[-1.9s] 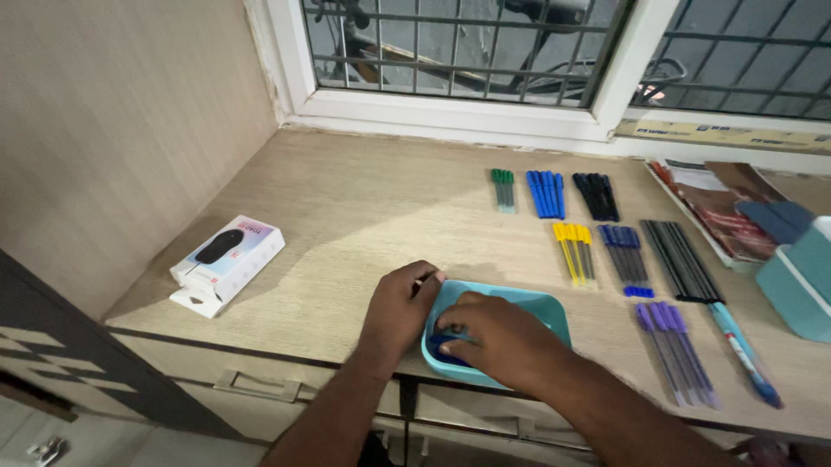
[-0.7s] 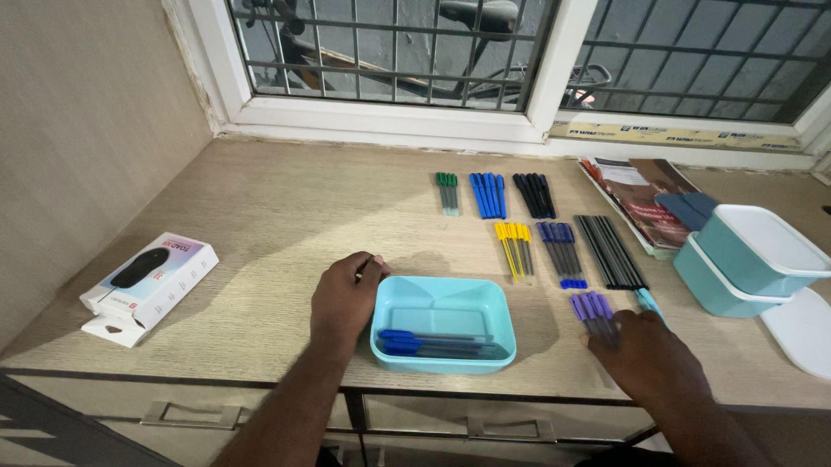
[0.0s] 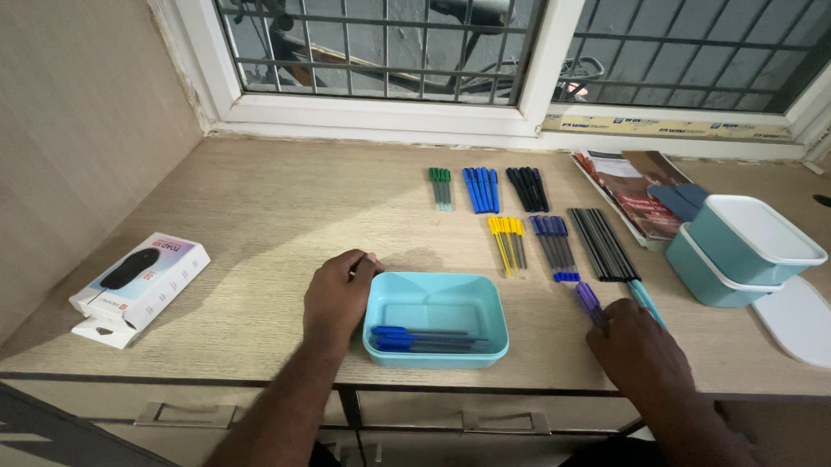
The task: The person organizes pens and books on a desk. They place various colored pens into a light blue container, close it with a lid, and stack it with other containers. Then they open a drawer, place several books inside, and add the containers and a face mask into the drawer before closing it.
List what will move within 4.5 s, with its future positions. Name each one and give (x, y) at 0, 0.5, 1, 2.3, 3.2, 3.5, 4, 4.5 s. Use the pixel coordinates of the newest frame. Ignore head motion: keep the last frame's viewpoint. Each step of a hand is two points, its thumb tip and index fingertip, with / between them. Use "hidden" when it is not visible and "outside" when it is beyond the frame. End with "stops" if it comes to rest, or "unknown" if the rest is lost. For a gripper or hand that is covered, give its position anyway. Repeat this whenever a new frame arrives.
purple-capped pens: (601, 322) (602, 316) (618, 293) (552, 259) (426, 317) (427, 319) (419, 316) (420, 314)
right hand: (593, 330)/(608, 334) (606, 335)/(618, 324) (597, 292)/(593, 282) (541, 279)/(532, 268) (428, 332)/(425, 322) (426, 333)/(422, 320) (423, 316)/(422, 305) (448, 299)/(439, 284)

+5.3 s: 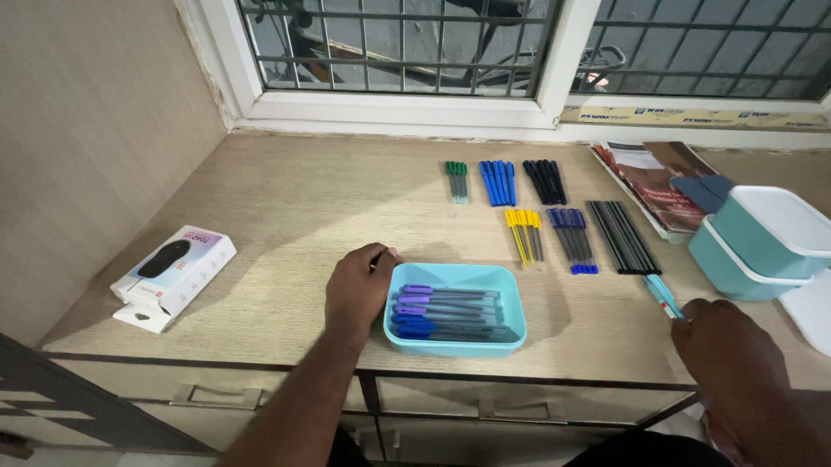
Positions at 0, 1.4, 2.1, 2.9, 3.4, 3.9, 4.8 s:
light blue patterned pen: (678, 314) (435, 283) (450, 289) stops
yellow pens: (526, 236) (526, 236) (526, 236) (518, 225) (517, 223) (513, 227) (515, 209)
right hand: (677, 325)/(693, 336) (443, 299)/(438, 283) (458, 275)/(451, 264) (508, 236)/(533, 229) (517, 234)/(533, 233) (508, 247)/(526, 228) (520, 224)/(523, 215)

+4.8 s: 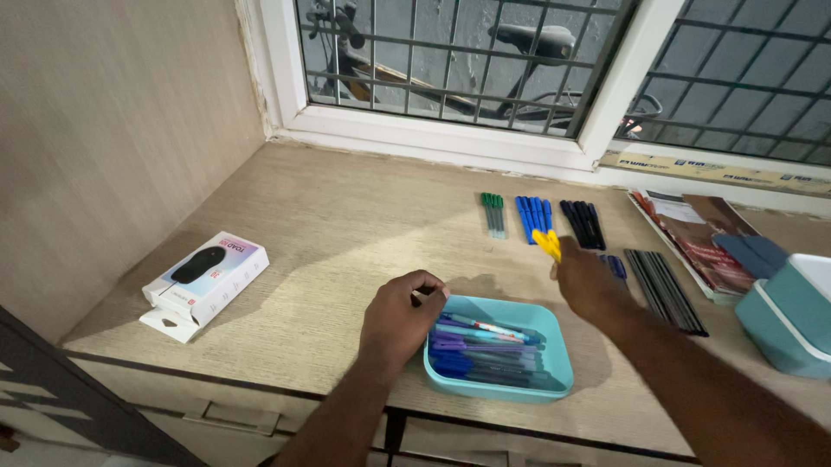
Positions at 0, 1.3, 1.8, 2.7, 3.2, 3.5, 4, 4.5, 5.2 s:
yellow pens: (554, 252) (475, 367) (475, 369) (487, 371) stops
dark blue-capped pens: (615, 270) (615, 270) (615, 270) (615, 270) (628, 272) (619, 272) (610, 274) (604, 276) (492, 294)
left hand: (448, 294)/(444, 295) (448, 293)/(446, 295) (449, 295)/(448, 295) (447, 291)/(446, 293) (446, 292)/(445, 294) (446, 293)/(446, 297) (448, 294)/(447, 296) (449, 292)/(446, 295) (431, 271)/(442, 289)
right hand: (560, 268)/(563, 259) (473, 369)/(461, 352) (477, 370)/(454, 349) (601, 301)/(603, 296) (594, 292)/(619, 297) (597, 290)/(621, 288) (603, 297)/(625, 286) (610, 297)/(622, 288) (501, 317)/(489, 303)

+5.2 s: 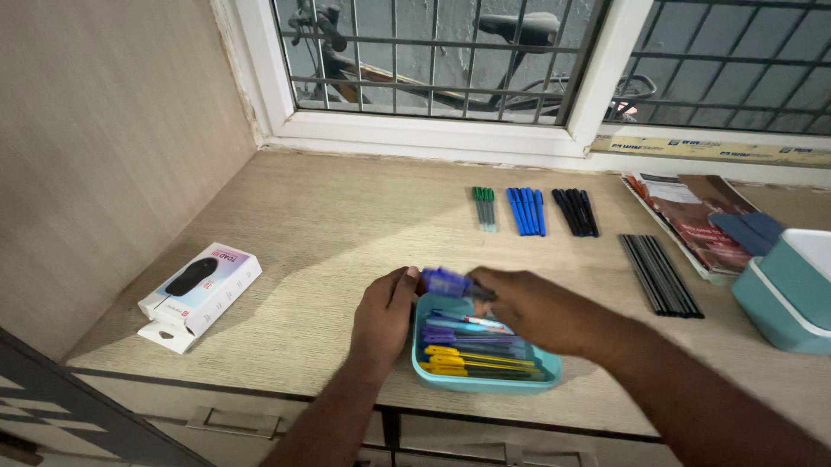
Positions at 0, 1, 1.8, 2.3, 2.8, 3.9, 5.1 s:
dark blue-capped pens: (470, 288) (472, 330) (472, 330) (472, 330) (472, 330) (472, 330) hidden
solid blue pens: (527, 211) (527, 211) (527, 211) (518, 201) (522, 200) (494, 266) (473, 323)
left hand: (411, 269)/(425, 286) (424, 289)/(428, 290) (423, 284)/(422, 291) (422, 283)/(424, 287) (421, 286)/(423, 294) (424, 290)/(424, 292) (430, 291)/(427, 292)
right hand: (482, 310)/(472, 297) (480, 325)/(465, 301) (524, 222)/(540, 213) (506, 214)/(534, 206) (525, 215)/(540, 209) (504, 294)/(497, 289) (506, 343)/(483, 314)

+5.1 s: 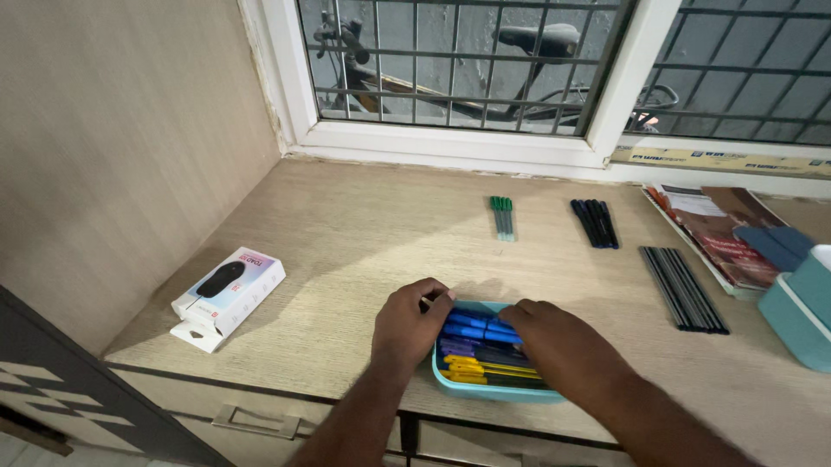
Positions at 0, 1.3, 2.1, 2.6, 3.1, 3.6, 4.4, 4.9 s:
green-capped pens: (503, 218) (503, 218) (498, 205) (509, 222) (533, 230) (505, 325) (486, 359) (494, 368)
right hand: (527, 349)/(504, 320) (543, 257)/(542, 238) (488, 214)/(510, 208) (517, 237)/(526, 223) (539, 244)/(535, 239) (499, 340)/(487, 322) (477, 372)/(473, 338) (440, 389)/(462, 321)

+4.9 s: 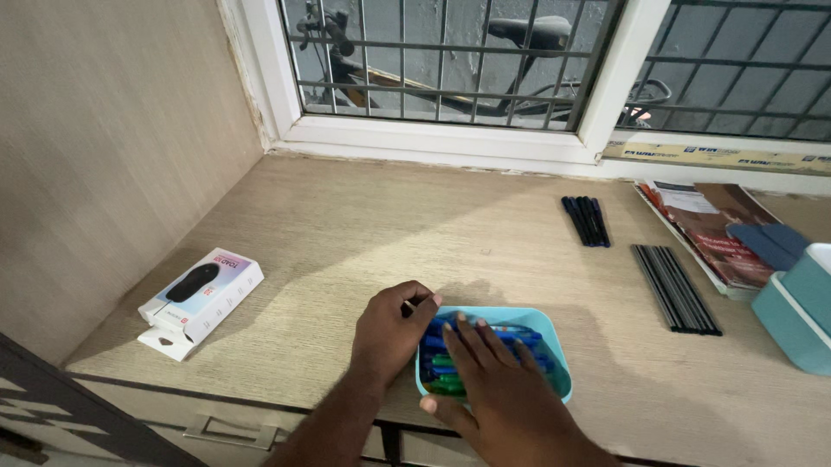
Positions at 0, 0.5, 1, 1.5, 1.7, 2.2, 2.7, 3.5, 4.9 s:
black pens: (586, 221) (586, 221) (586, 221) (578, 219) (580, 217) (577, 212) (573, 253) (591, 312) (602, 328)
left hand: (438, 298)/(435, 310) (440, 298)/(434, 307) (436, 291)/(432, 300) (434, 293)/(430, 302) (435, 293)/(432, 304) (435, 293)/(430, 306) (435, 295)/(430, 302) (435, 298)/(429, 302) (450, 315)/(444, 310)
right hand: (426, 405)/(450, 331) (433, 417)/(461, 344) (559, 276)/(575, 243) (557, 241)/(595, 213) (561, 228)/(605, 207) (571, 224)/(593, 214) (570, 266)/(586, 250) (595, 320)/(602, 303) (479, 335)/(478, 315)

